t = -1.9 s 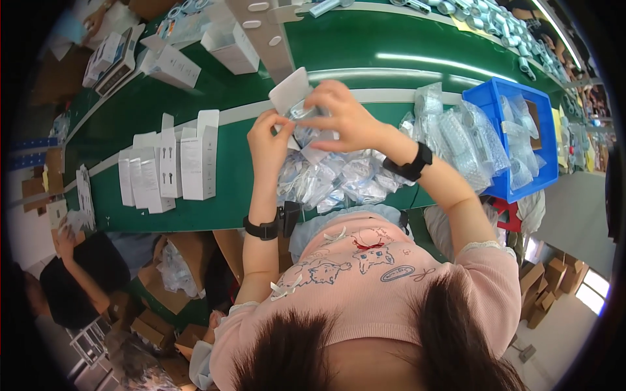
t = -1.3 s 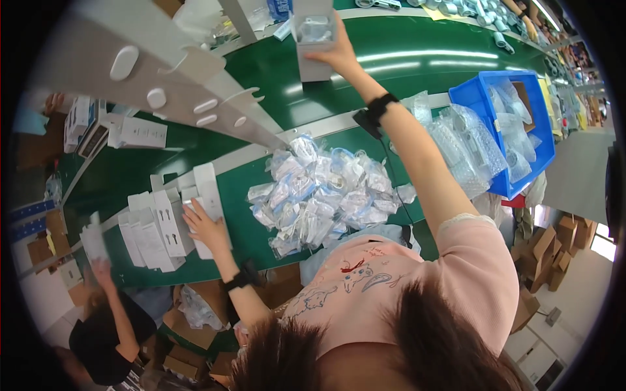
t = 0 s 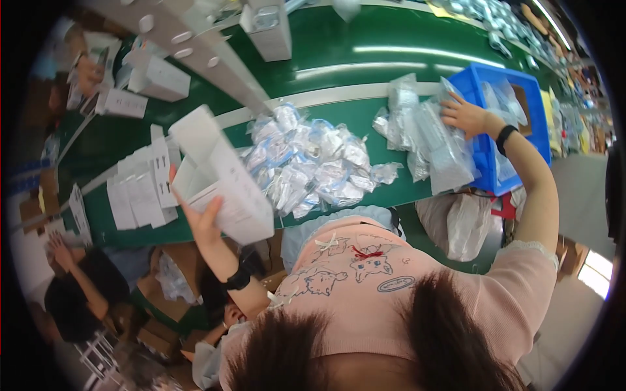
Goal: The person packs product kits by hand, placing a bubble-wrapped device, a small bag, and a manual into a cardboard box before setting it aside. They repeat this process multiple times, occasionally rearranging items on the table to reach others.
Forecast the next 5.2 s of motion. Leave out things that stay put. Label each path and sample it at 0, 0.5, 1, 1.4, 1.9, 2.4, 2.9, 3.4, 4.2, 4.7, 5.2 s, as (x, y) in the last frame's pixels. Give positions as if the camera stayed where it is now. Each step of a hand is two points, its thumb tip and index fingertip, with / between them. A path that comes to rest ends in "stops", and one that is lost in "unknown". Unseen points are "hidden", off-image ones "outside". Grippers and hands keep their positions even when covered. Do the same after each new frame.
white cardboard box: (225, 181) (279, 139) (261, 122) (260, 136) (258, 139) (249, 126) (304, 103) (346, 9) (302, 16) stops
white cardboard box: (162, 174) (162, 174) (162, 174) (162, 174) (162, 174) (162, 174) (162, 174) (205, 169) (196, 185) (275, 151) (263, 138)
bubble-wrapped device: (450, 132) (369, 78) (275, 120) (266, 134) (264, 136) hidden hidden hidden hidden hidden hidden
bubble-wrapped device: (345, 8) (345, 8) (345, 8) (345, 8) (345, 8) (345, 8) (345, 8) (345, 8) (285, 64) (300, 94) (259, 142)
small plastic accessory bag: hidden hidden hidden (319, 130) (336, 110) (257, 144) hidden hidden hidden hidden hidden
left hand: (221, 196)/(182, 168) (297, 155)/(258, 123) (293, 141)/(245, 130) (273, 149)/(246, 138) (253, 140)/(246, 138) (250, 132)/(244, 132) (198, 139)/(171, 129) (215, 177)/(187, 159) (199, 184)/(174, 163) (298, 163)/(256, 142) (283, 162)/(245, 154)
right hand: (467, 137)/(450, 122) (426, 53)/(412, 33) (307, 111)/(300, 76) (325, 133)/(328, 118) (332, 102)/(340, 96) (274, 165)/(260, 152) (318, 129)/(334, 69) (359, 25)/(386, 2) (265, 46)/(269, 12) (327, 78)/(360, 60) (299, 105)/(294, 86)

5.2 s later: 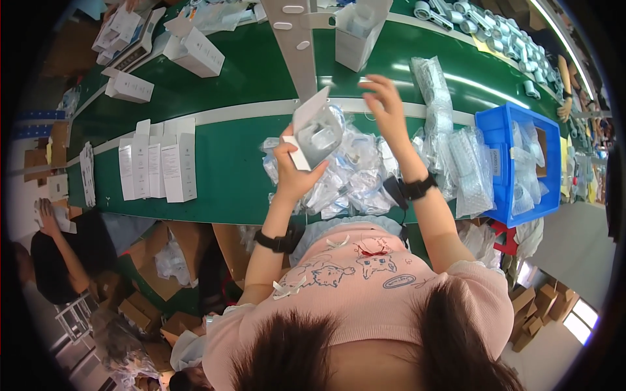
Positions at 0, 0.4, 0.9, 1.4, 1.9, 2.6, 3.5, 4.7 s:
white cardboard box: (316, 132) (301, 124) (304, 129) (305, 130) (450, 29) (317, 20) stops
white cardboard box: (179, 164) (179, 164) (179, 164) (179, 164) (184, 166) (242, 161) (336, 107) (324, 135)
bubble-wrapped device: (430, 80) (430, 80) (430, 80) (430, 80) (430, 80) (378, 66) (355, 112) hidden
small plastic accessory bag: hidden (337, 119) (313, 140) (308, 132) hidden hidden hidden hidden
left hand: (330, 160)/(297, 143) (308, 152)/(297, 139) (296, 145)/(291, 140) (289, 144)/(281, 140) (196, 166)/(183, 142) (242, 163)/(223, 137) (351, 144)/(313, 124) (311, 139)/(303, 135)
right hand: (355, 108)/(354, 90) (338, 121)/(338, 107) (328, 144)/(327, 131) (322, 162)/(318, 116) (444, 40)/(484, 37) (370, 70)/(383, 46) (365, 124)/(358, 99) (358, 133)/(349, 131)

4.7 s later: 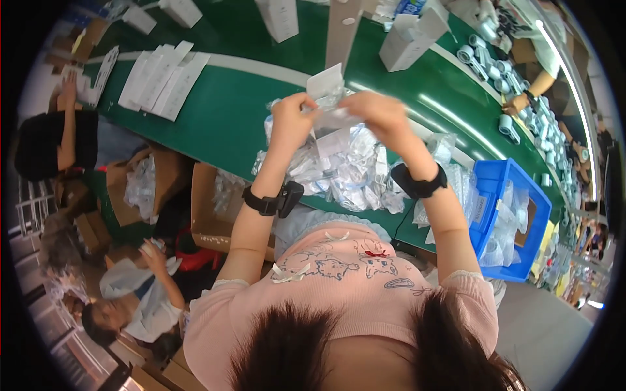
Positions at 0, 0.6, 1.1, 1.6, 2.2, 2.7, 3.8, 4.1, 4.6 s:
white cardboard box: (330, 112) (322, 92) (343, 95) (296, 190) (219, 343) (216, 318) (336, 84) (326, 85) (413, 47)
small plastic accessory bag: (335, 115) hidden hidden (349, 175) (275, 298) (246, 312) (335, 110) (332, 112) hidden
blue-capped drink bottle: (409, 8) (409, 8) (408, 5) outside (198, 237) (183, 258) hidden hidden hidden
left hand: (317, 113)/(311, 107) (309, 116)/(300, 113) (341, 148)/(315, 118) (339, 189)/(307, 161) (276, 312)/(249, 305) (248, 328)/(216, 320) (327, 148)/(325, 103) (320, 139)/(314, 96) (188, 113)/(182, 79)
right hand: (361, 118)/(353, 111) (428, 50)/(423, 39) outside outside (200, 262)/(175, 235) (191, 267)/(170, 249) (337, 148)/(336, 133) (344, 136)/(357, 94) (385, 112)/(407, 82)

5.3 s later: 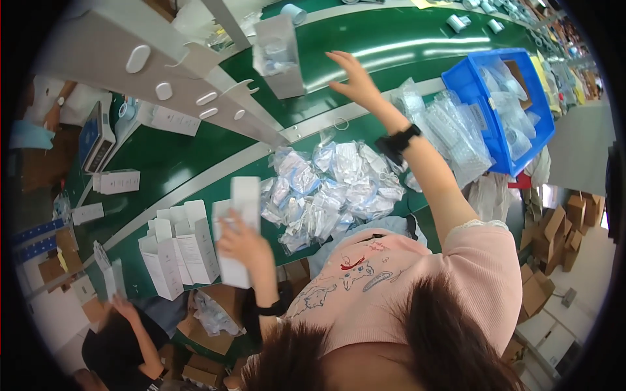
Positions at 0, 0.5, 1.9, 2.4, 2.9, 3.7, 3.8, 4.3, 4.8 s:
white cardboard box: (238, 230) (263, 229) (312, 181) (328, 185) (321, 179) (301, 40) (289, 33) (276, 61) (276, 61)
white cardboard box: (199, 244) (199, 244) (199, 244) (199, 244) (199, 244) (207, 239) (227, 235) (250, 235) (272, 205)
bubble-wrapped device: (460, 137) (457, 132) (321, 190) (329, 188) hidden hidden hidden hidden hidden
small plastic accessory bag: hidden hidden hidden (356, 161) (323, 179) hidden hidden hidden hidden
left hand: (247, 230)/(227, 210) (253, 222)/(232, 202) (339, 188)/(292, 182) (333, 188)/(314, 173) (303, 176)/(299, 174) (215, 245)/(199, 227) (234, 244)/(219, 222) (239, 230)/(226, 218) (286, 226)/(243, 194)
right hand: (333, 84)/(333, 51) (434, 127)/(437, 103) (343, 167)/(323, 153) (354, 151)/(352, 144) (350, 191)/(339, 189) (298, 75)/(320, 20) (286, 69)/(307, 18) (412, 111)/(397, 110) (419, 116)/(404, 101)

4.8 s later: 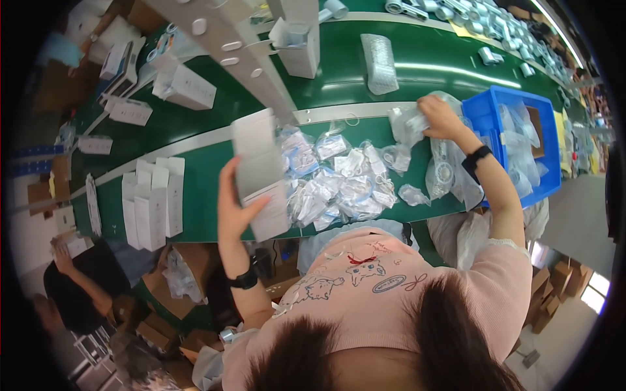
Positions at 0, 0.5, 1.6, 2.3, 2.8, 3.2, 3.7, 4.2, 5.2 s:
white cardboard box: (260, 176) (304, 147) (299, 150) (282, 152) (359, 71) (361, 25) (335, 32) stops
white cardboard box: hidden hidden (148, 214) (148, 214) (150, 203) (206, 185) (240, 189) (309, 160) (348, 127)
bubble-wrapped device: (428, 115) (336, 94) (308, 146) hidden hidden hidden hidden hidden hidden
bubble-wrapped device: (379, 64) (379, 64) (379, 64) (379, 64) (379, 64) (380, 72) (382, 85) (385, 100) (341, 129)
small plastic accessory bag: hidden hidden (337, 137) (301, 149) hidden hidden hidden hidden hidden
left hand: (268, 198)/(235, 158) (327, 166)/(292, 139) (302, 165)/(285, 152) (289, 155)/(285, 149) (166, 207)/(134, 194) (224, 194)/(186, 176) (238, 183)/(218, 171) (316, 182)/(294, 143) (355, 152)/(331, 128)
right hand: (426, 131)/(415, 113) (343, 91)/(385, 64) (342, 143)/(338, 133) (327, 181)/(305, 165) (389, 87)/(396, 63) (387, 33)/(406, 19) (282, 67)/(294, 45) (399, 91)/(392, 73) (419, 124)/(419, 112)

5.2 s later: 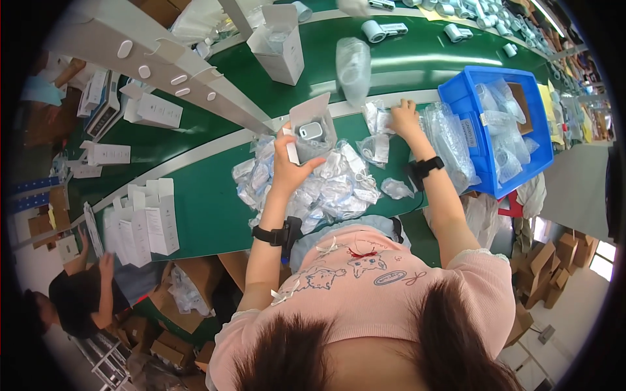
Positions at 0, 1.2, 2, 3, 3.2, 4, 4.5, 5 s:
white cardboard box: (311, 132) (309, 120) hidden hidden outside stops
white cardboard box: (162, 219) (162, 219) (162, 219) (159, 226) (113, 229) (205, 247) (186, 221) (201, 149)
row of white cardboard boxes: (127, 228) (127, 228) (127, 228) (136, 239) (144, 224) stops
bubble-wrapped device: (353, 68) (353, 68) (353, 68) (353, 68) (353, 68) (309, 92) (359, 72) (290, 55)
small plastic accessory bag: (381, 117) (313, 134) hidden hidden hidden hidden hidden hidden
left hand: (323, 156)/(294, 136) (304, 132)/(299, 131) (104, 244)/(98, 245) (98, 241)/(97, 238) (86, 231)/(76, 216) (207, 241)/(164, 207) (180, 244)/(146, 178) (229, 169)/(150, 145)
right hand: (395, 115)/(394, 103) (331, 155)/(318, 133) (399, 40)/(416, 29) (290, 2)/outside (292, 29)/outside (228, 49)/(222, 52) outside (131, 36)/outside

